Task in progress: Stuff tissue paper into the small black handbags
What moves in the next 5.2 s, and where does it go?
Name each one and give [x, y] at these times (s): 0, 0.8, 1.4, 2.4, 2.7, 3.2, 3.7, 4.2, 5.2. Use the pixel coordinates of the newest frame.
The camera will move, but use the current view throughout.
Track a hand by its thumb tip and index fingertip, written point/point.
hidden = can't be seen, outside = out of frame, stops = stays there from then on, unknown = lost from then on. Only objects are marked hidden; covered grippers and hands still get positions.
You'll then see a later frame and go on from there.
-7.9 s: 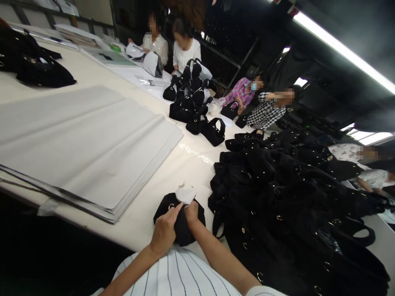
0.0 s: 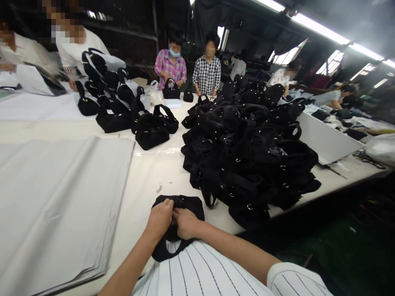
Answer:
small black handbag: [178, 222] [163, 226] [167, 227] [165, 225] [168, 224] [171, 211] [182, 204] [178, 216] [169, 211]
crumpled white tissue paper: hidden hidden hidden [165, 222] [169, 219] [170, 208] hidden hidden hidden
left hand: [166, 208]/[170, 209] [133, 221]/[140, 216] [143, 215]/[154, 206] unknown
right hand: [178, 229]/[169, 217] [160, 208]/[166, 208] [166, 221]/[163, 219] [168, 244]/[168, 247] [187, 206]/[184, 199] [179, 200]/[179, 192] [189, 205]/[181, 212] [185, 221]/[182, 224] [166, 209]/[166, 211]

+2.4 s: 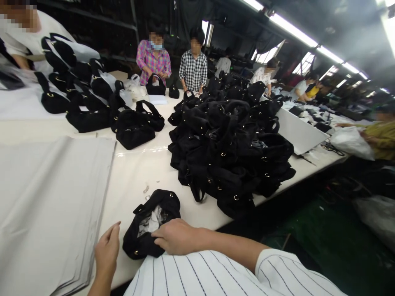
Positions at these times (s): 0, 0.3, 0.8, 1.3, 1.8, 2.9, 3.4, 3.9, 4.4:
small black handbag: [152, 224] [156, 223] [158, 210] [170, 202] [166, 214] [157, 210] [160, 214] [157, 220] [156, 216]
crumpled white tissue paper: [152, 221] [156, 218] [157, 207] hidden hidden hidden hidden hidden hidden
right hand: [156, 242]/[156, 245] [175, 203]/[171, 196] [167, 198]/[166, 190] [176, 202]/[168, 209] [173, 218]/[170, 221] [153, 208]/[154, 211] unknown

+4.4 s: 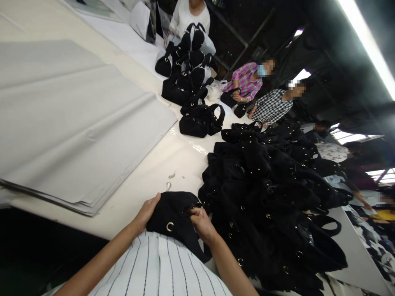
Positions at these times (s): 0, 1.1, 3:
small black handbag: [176, 218] [174, 216] [180, 207]
left hand: [161, 194]/[168, 198] [164, 190]/[168, 198] [180, 211]/[177, 203]
right hand: [185, 214]/[183, 219] [186, 200]/[177, 205] [191, 204]/[193, 197]

